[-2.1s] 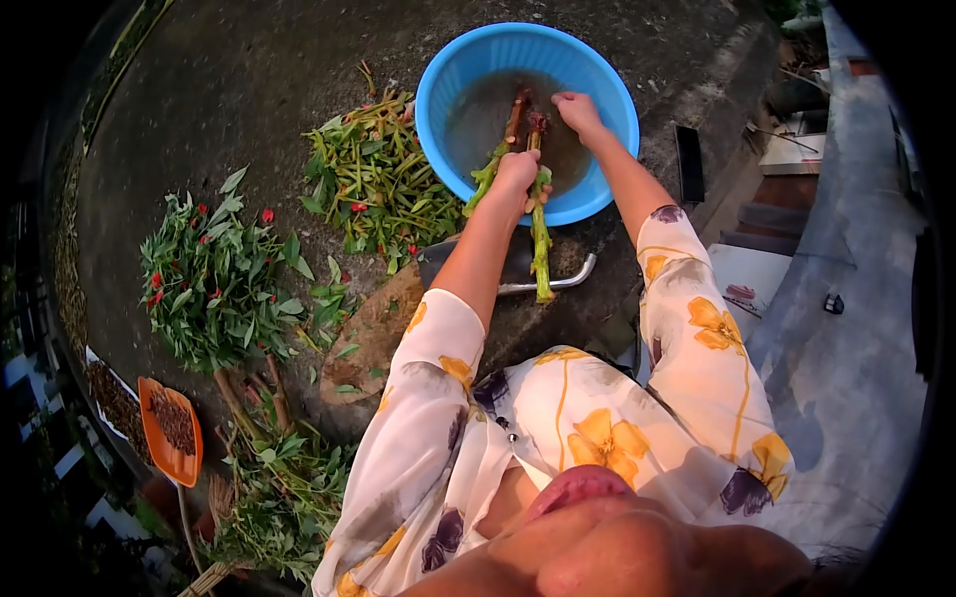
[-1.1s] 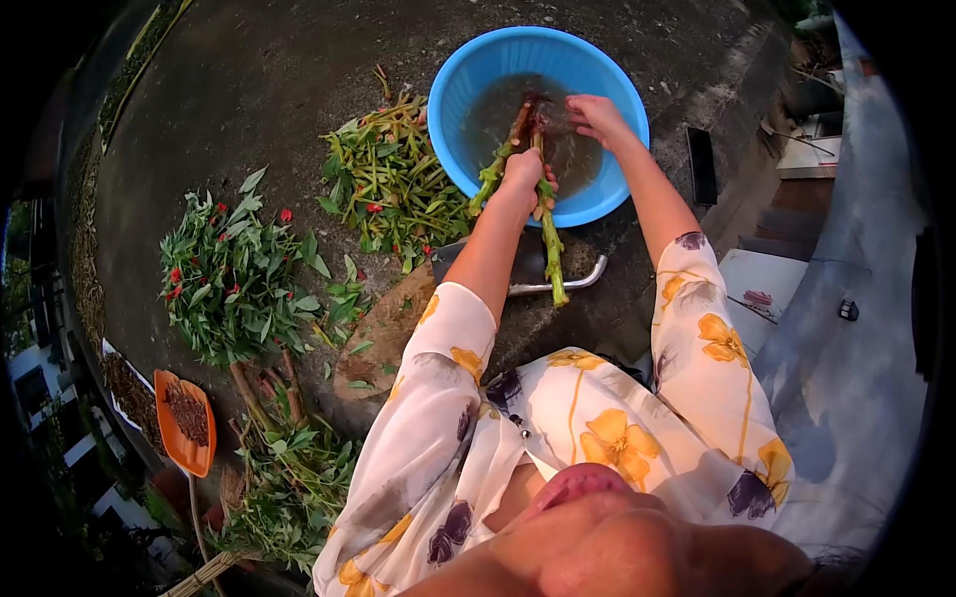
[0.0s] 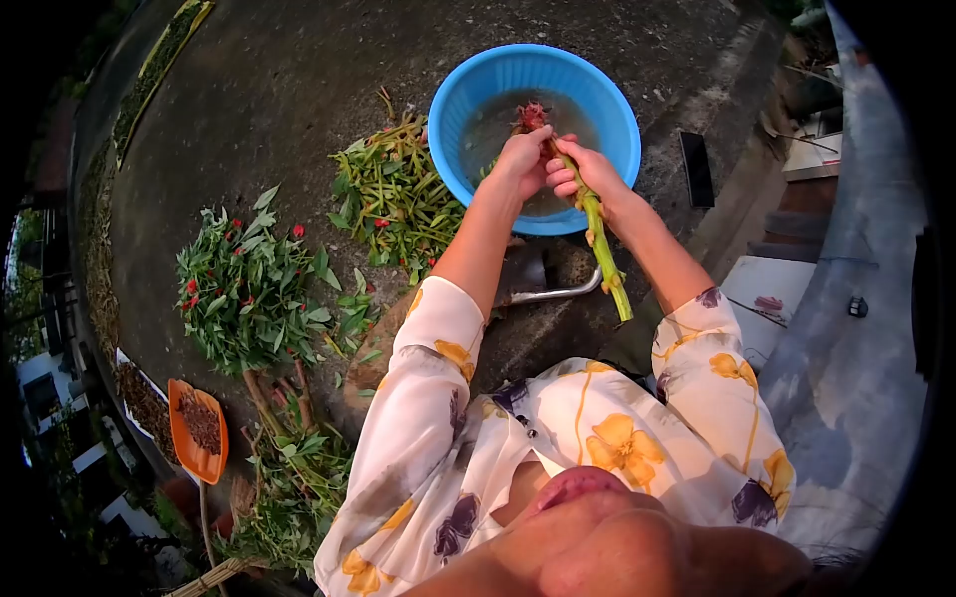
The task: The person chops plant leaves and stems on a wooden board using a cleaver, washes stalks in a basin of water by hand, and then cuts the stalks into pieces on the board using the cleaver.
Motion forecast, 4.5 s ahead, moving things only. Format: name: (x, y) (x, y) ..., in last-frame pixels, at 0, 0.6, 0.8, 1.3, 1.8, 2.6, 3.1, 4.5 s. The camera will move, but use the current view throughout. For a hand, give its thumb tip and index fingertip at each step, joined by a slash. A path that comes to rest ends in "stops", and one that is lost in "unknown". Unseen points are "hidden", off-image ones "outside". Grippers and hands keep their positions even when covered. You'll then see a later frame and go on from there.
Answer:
green stalk with a thick red root: (584, 204) (537, 173) (538, 183) (537, 184) (532, 180) (516, 192) (504, 218) (457, 189)
left hand: (540, 116)/(558, 126) (499, 100)/(507, 104) (509, 107)/(519, 109) (513, 103)/(524, 113) (537, 97)/(551, 113) (567, 126)/(562, 155) (535, 174)/(527, 153) (522, 164)/(520, 167)
right hand: (556, 131)/(551, 143) (563, 116)/(555, 120) (538, 115)/(524, 119) (534, 104)/(526, 105) (531, 75)/(534, 75) (560, 98)/(564, 112) (538, 144)/(538, 150) (537, 143)/(547, 160)

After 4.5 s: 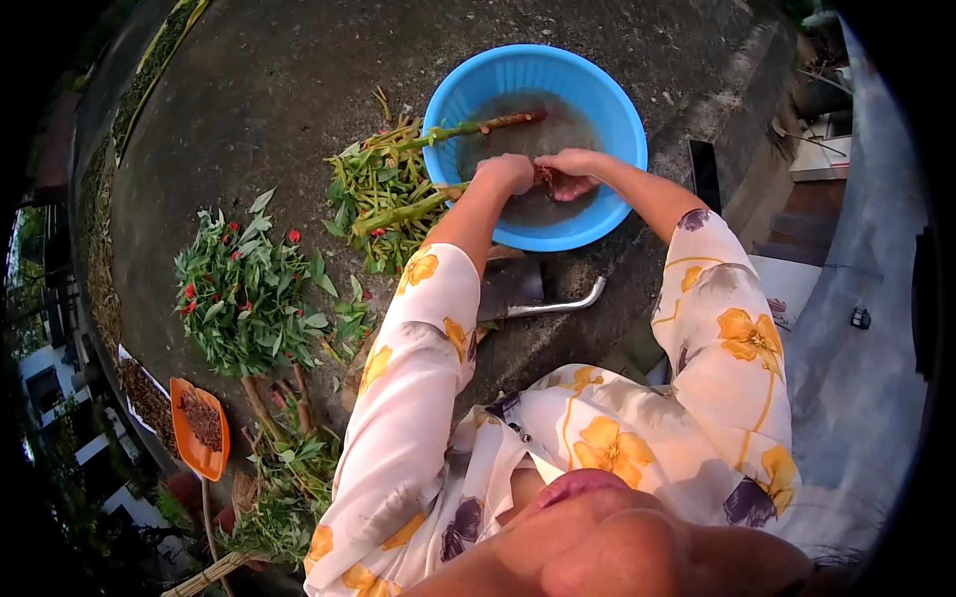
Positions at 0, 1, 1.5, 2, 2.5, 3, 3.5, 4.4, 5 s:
green stalk with a thick red root: (448, 196) (434, 218) (509, 132) (526, 162) (522, 116) (485, 97) (497, 99) (461, 87) (328, 405)
green stalk with a reddish-brown root: (468, 128) (468, 128) (468, 128) (468, 128) (468, 128) (468, 128) (468, 128) (468, 128) (417, 179)
left hand: (516, 169)/(515, 171) (530, 154)/(508, 154) (492, 35)/(487, 46) (498, 60)/(505, 76) (475, 9)/(480, 30) (456, 16)/(456, 31) (452, 6)/(454, 24) outside/(412, 16) (307, 352)/(300, 344)
right hand: (532, 146)/(543, 163) (527, 132)/(528, 143) (556, 108)/(549, 108) (519, 117)/(514, 113) (514, 121)/(513, 134) (555, 113)/(544, 114) (504, 125)/(508, 114) (551, 162)/(553, 148) (493, 109)/(489, 116)

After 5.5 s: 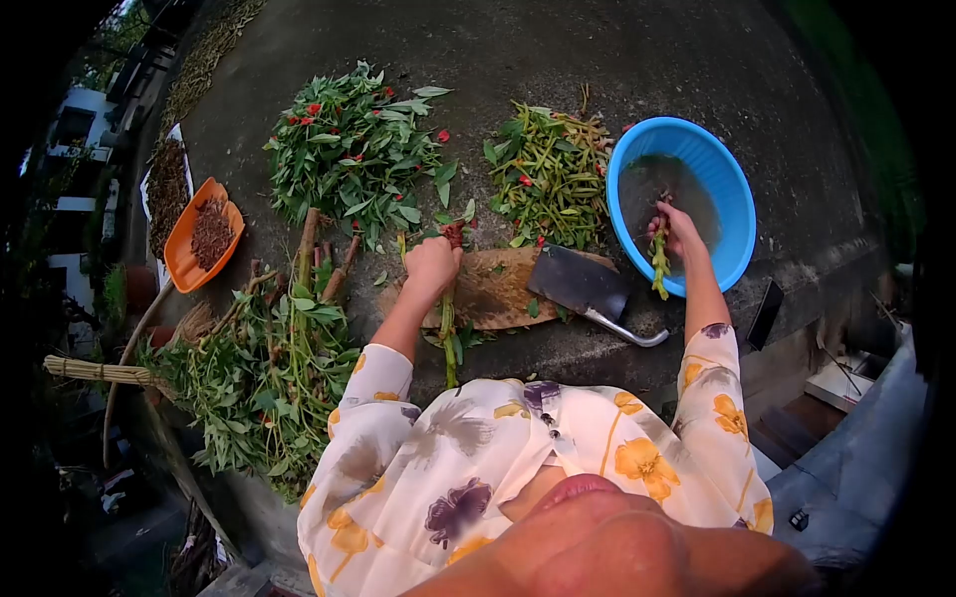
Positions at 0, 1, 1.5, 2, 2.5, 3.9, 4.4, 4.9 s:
green stalk with a thick red root: (448, 303) (476, 261) stops
left hand: (465, 240)/(447, 235) (669, 199)/(665, 206) (676, 204)/(671, 216) (670, 207)/(668, 214) (675, 202)/(677, 212) (663, 191)/(667, 203) (665, 194)/(672, 201) (668, 184)/(672, 208)
right hand: (663, 198)/(661, 207) (669, 178)/(664, 180) (673, 167)/(667, 178) (663, 181)/(663, 181) (686, 180)/(679, 183) (680, 176)/(672, 174) (681, 193)/(676, 192) (674, 177)/(666, 191)

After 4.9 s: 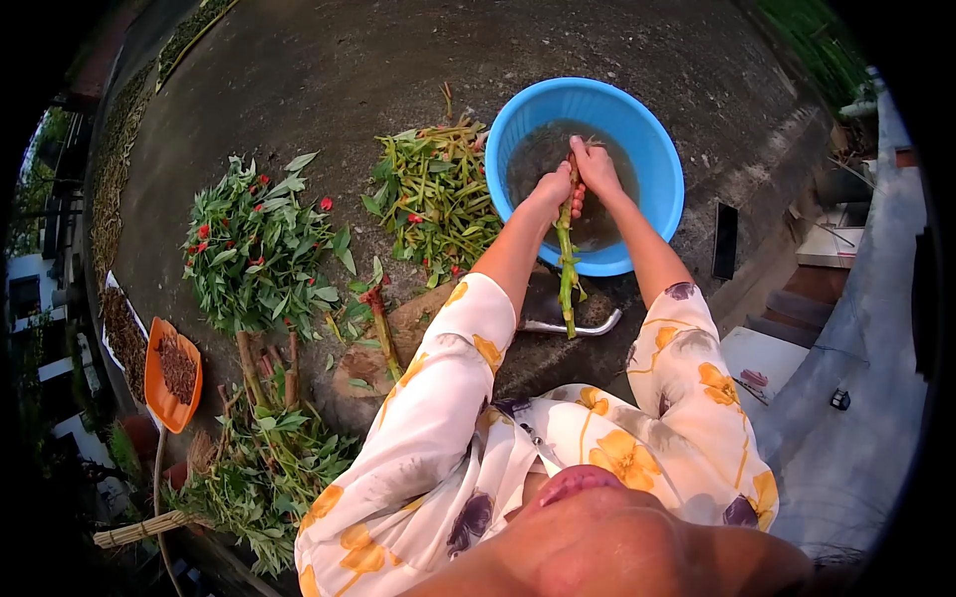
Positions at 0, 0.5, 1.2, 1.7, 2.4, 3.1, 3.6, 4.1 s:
green stalk with a reddish-brown root: (565, 239) (573, 224) (562, 221) (571, 224) (574, 247) (596, 215) (581, 212) (569, 216)
left hand: (556, 153)/(570, 178) (550, 161)/(555, 164) (543, 145)/(563, 150) (562, 146)/(577, 146) (541, 159)/(549, 163) (552, 146)/(566, 154) (554, 140)/(561, 146) (536, 159)/(547, 160)
right hand: (561, 142)/(559, 160) (592, 132)/(589, 132) (557, 135)/(558, 139) (569, 135)/(568, 139) (584, 143)/(577, 146) (569, 156)/(564, 175) (567, 182)/(560, 200) (586, 136)/(575, 145)

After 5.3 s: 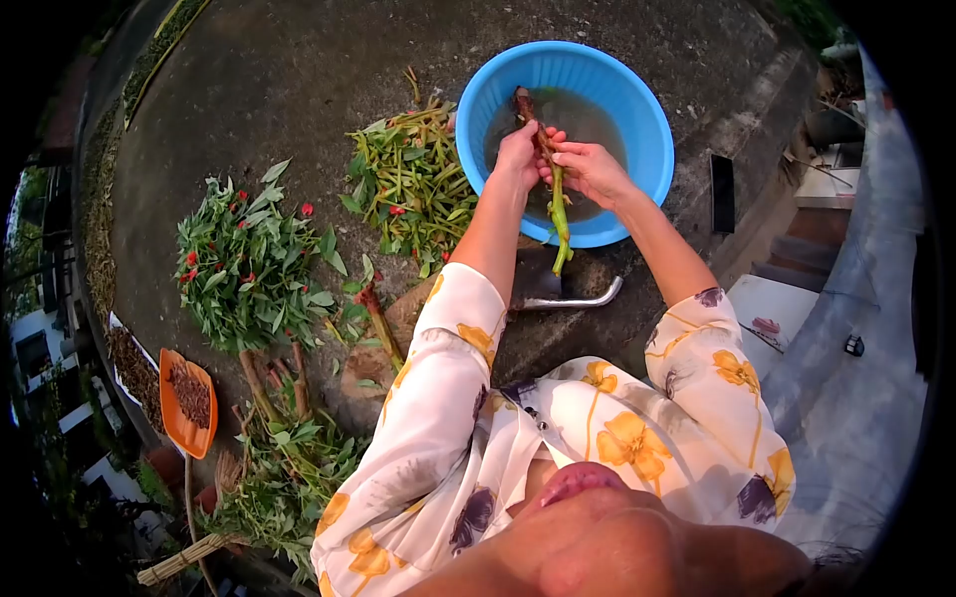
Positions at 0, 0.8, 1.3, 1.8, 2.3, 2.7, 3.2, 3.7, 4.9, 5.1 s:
green stalk with a reddish-brown root: (554, 179) (559, 177) (543, 191) (551, 193) (543, 188) (566, 136) (539, 85) (534, 100) (514, 104) (505, 108)
left hand: (529, 113)/(549, 122) (537, 112)/(548, 121) (533, 131)/(541, 135) (532, 132)/(540, 135) (534, 126)/(545, 133) (573, 48)/(569, 50) (533, 44)/(523, 42) (522, 39)/(513, 41) (495, 56)/(475, 52) (497, 72)/(471, 66)
right hand: (554, 148)/(543, 146) (561, 154)/(549, 151) (564, 111)/(553, 115) (570, 94)/(567, 96) (572, 105)/(563, 108) (610, 93)/(597, 91) (542, 87)/(538, 83) (541, 141)/(545, 151) (573, 142)/(576, 130) (574, 109)/(568, 112)

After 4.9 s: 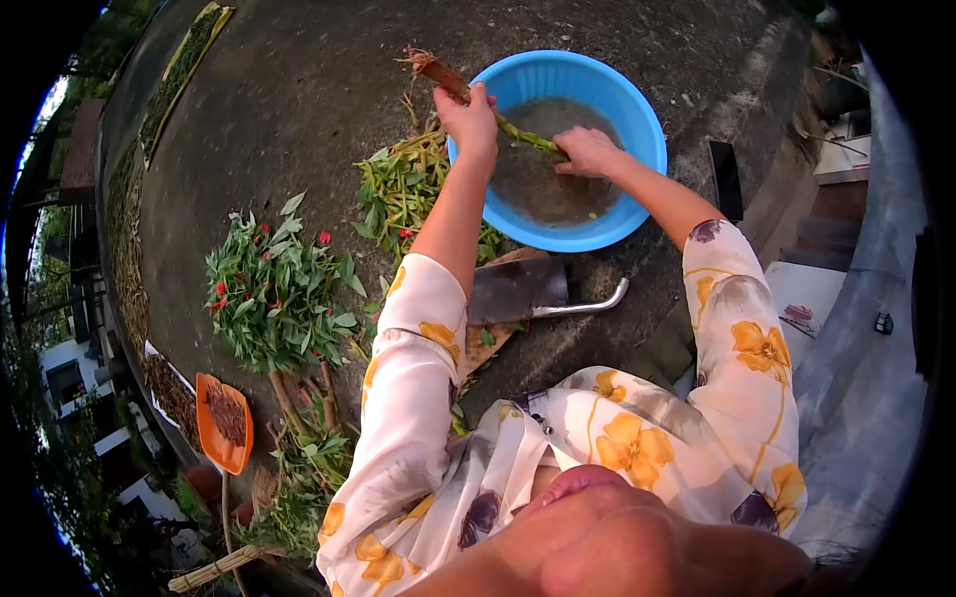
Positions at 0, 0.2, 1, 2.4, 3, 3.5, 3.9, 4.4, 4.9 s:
green stalk with a reddish-brown root: (502, 122) (494, 128) (492, 127) (534, 139) (538, 134) (529, 98) (469, 156) (443, 181) (323, 467)
left hand: (473, 81)/(455, 80) (480, 94)/(456, 92) (450, 94)/(466, 93) (505, 94)/(507, 94) (519, 94)/(525, 96) (520, 65)/(521, 64) (495, 139)/(494, 132) (468, 185)/(470, 179) (313, 478)/(315, 465)
right hand: (568, 151)/(570, 138) (565, 118)/(560, 121) (553, 120)/(550, 134) (535, 85)/(521, 89) (544, 114)/(534, 106) (574, 180)/(574, 169) (583, 220)/(577, 207) (573, 311)/(572, 294) (562, 315)/(557, 301)

